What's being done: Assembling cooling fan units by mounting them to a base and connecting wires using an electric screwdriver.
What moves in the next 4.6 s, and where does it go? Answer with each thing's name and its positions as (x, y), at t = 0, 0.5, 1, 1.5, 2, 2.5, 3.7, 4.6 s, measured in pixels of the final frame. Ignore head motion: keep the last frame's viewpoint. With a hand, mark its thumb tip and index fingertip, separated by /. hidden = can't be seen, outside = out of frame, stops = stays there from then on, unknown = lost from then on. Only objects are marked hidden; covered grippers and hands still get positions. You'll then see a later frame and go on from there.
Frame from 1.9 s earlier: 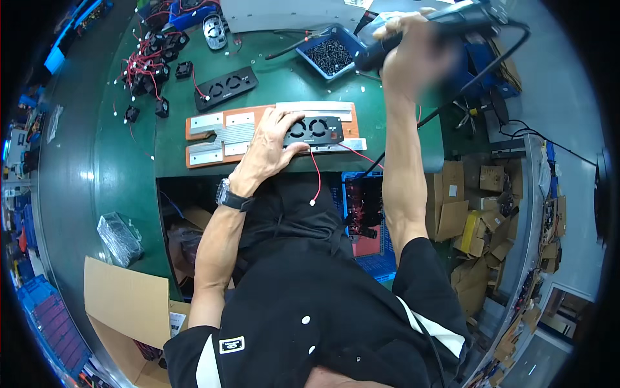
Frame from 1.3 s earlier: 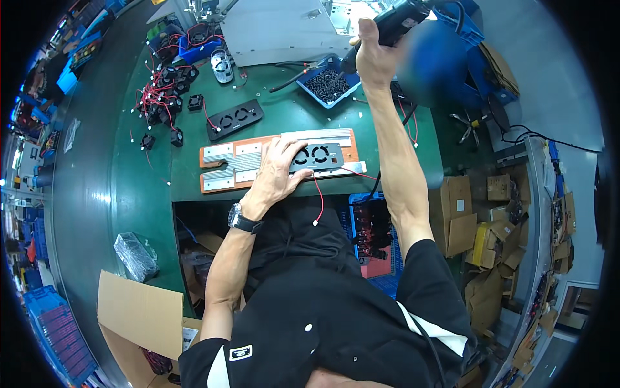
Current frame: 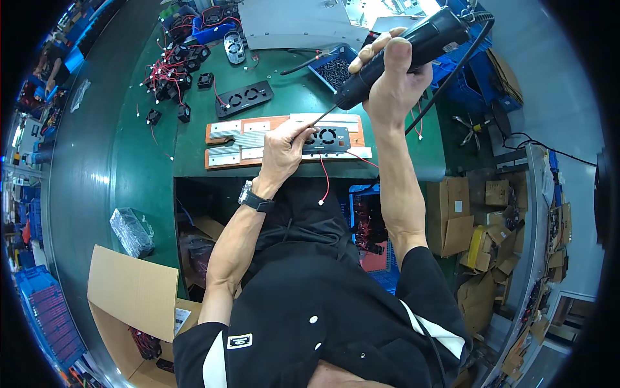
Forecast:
black electric screwdriver: (402, 56) (377, 60) (367, 58) (353, 57) (391, 31) (404, 28) (409, 60) (363, 68)
left hand: (310, 129)/(316, 121) (316, 153)/(311, 117) (319, 155)/(312, 124) (317, 155)/(311, 124) (314, 156)/(308, 126) (315, 154)/(309, 123) (283, 115)/(294, 115) (313, 155)/(306, 124)
right hand: (397, 47)/(386, 32) (348, 55)/(358, 45) (337, 59)/(346, 47) (312, 67)/(324, 56) (363, 25)/(380, 27) (382, 12)/(396, 15) (437, 54)/(407, 33) (328, 72)/(337, 54)

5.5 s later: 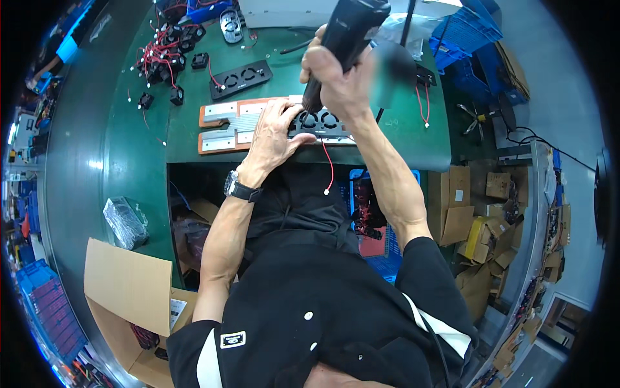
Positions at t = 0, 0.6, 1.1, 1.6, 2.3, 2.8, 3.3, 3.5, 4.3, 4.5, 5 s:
black electric screwdriver: (344, 41) outside outside outside outside outside hidden hidden hidden hidden hidden
black dual-fan unit with red wires: (321, 123) (307, 158) (425, 68) stops
small black fan with red wire: (201, 61) (201, 61) (201, 61) (201, 61) (243, 69) (317, 124) stops
small black fan with red wire: (177, 95) (177, 95) (177, 95) (177, 95) (177, 95) (177, 95) (177, 95) (177, 95) (177, 95) (168, 93) (141, 88)
left hand: (312, 139)/(304, 107) (301, 180)/(312, 122) (235, 113)/(224, 84) (202, 77)/(194, 70) (250, 83)/(238, 50) (307, 132)/(316, 115) (309, 138)/(308, 135) (308, 140)/(313, 127) (300, 136)/(315, 115) (207, 91)/(192, 76) (147, 89)/(133, 87)
right hand: (300, 53)/(311, 39) (313, 179)/(316, 124) (421, 87)/(424, 63) (436, 83)/(446, 64) (295, 163)/(303, 97) (333, 127)/(333, 129) (334, 132)/(334, 134) (337, 133)/(337, 132) (334, 141)/(347, 117) (348, 141)/(360, 118) (318, 145)/(319, 120)

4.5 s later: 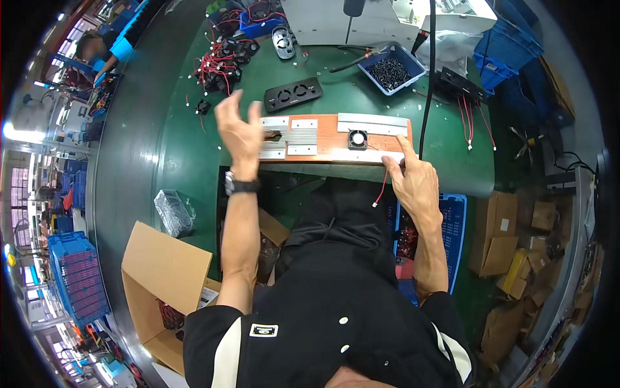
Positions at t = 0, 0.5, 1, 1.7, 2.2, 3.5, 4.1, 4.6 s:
black electric screwdriver: hidden hidden hidden hidden hidden (432, 21) (457, 19) (478, 34)
small black fan with red wire: (357, 140) (357, 140) (357, 140) (372, 141) (371, 140) hidden hidden hidden
small black fan with red wire: (222, 104) (193, 100) (353, 169) (356, 138) (354, 137) hidden hidden hidden
black plate with two fan grilles: (293, 94) (293, 94) (293, 94) (293, 94) (293, 94) (374, 138) stops
left hand: (257, 104)/(241, 90) (199, 100)/(186, 98) (352, 181)/(350, 156) (354, 149)/(357, 127) (351, 151)/(356, 122) (362, 154)/(366, 122) (358, 93)/(351, 74) (365, 83)/(367, 81)
right hand: (388, 158)/(400, 135) (356, 161)/(357, 137) (360, 192)/(359, 158) (377, 152)/(374, 131) (373, 152)/(371, 126) (399, 14)/(419, 18) outside (466, 2)/(476, 5)

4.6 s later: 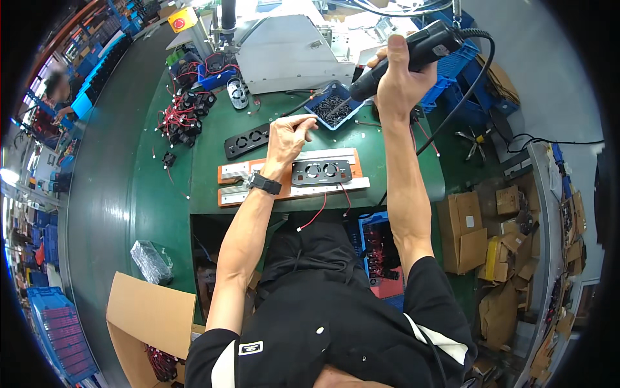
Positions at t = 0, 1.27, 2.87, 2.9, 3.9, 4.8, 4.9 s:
black electric screwdriver: (405, 60) (402, 97) (391, 105) (391, 105) (354, 96) (406, 108) (403, 109)
left hand: (315, 122)/(316, 119) (283, 149)/(291, 145) (318, 170)/(324, 158) (318, 169)/(324, 158) (320, 173)/(324, 158) (303, 160)/(310, 161) (296, 158)/(307, 159)
right hand: (391, 35)/(402, 35) (415, 82)/(409, 60) (371, 95)/(385, 82) (369, 95)/(384, 82) (324, 88)/(342, 78) (423, 97)/(407, 75) (420, 97)/(401, 74)

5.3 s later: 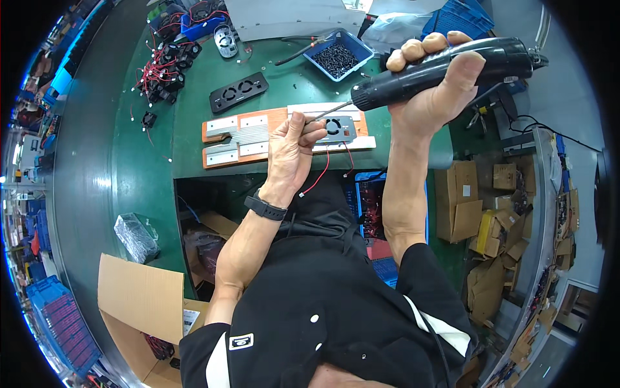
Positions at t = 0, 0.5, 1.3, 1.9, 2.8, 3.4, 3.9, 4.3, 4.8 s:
black electric screwdriver: (441, 72) (435, 67) (386, 62) (368, 57) (382, 23) (395, 43) (397, 53) (390, 53) (362, 49)
left hand: (291, 115)/(308, 118) (306, 115)/(317, 108) (329, 147)/(321, 115) (327, 145)/(320, 115) (317, 128)/(302, 106) (299, 115)/(296, 108) (324, 146)/(313, 109) (321, 147)/(314, 116) (320, 147)/(316, 116)
right hand: (482, 68)/(447, 32) (468, 53)/(447, 38) (341, 67)/(353, 47) (323, 71)/(332, 53) outside/(364, 2) (380, 23)/(378, 18) (377, 37)/(380, 33) (359, 35)/(368, 37) (329, 41)/(345, 40)

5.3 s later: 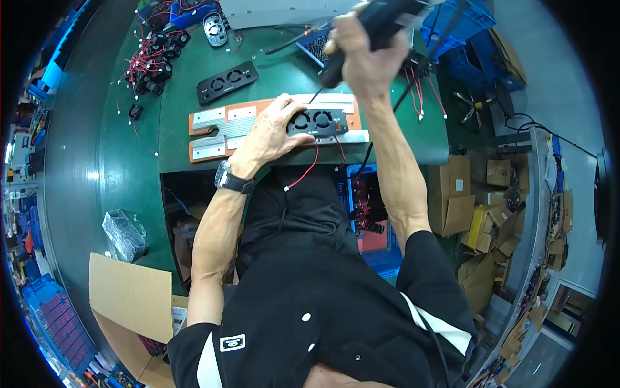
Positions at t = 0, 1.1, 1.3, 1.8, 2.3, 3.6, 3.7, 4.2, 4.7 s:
black electric screwdriver: (368, 31) (419, 4) (416, 3) (429, 11) (437, 24) (334, 44) (327, 43) outside outside
black plate with two fan grilles: (317, 123) (317, 123) (317, 123) (317, 123) (317, 123) (317, 123) (317, 123) (295, 126) (444, 83)
left hand: (309, 139)/(305, 108) (324, 72)/(315, 53) (340, 55)/(335, 45) (336, 51)/(334, 46) (321, 77)/(316, 71) (297, 139)/(290, 107) (296, 139)/(290, 107) (281, 146)/(279, 105) (325, 235)/(336, 160)
right hand: (309, 29)/(327, 24) outside outside outside (443, 0)/(428, 1) (275, 62)/(295, 47) (273, 61)/(291, 46) (282, 126)/(302, 53) (431, 116)/(439, 73)

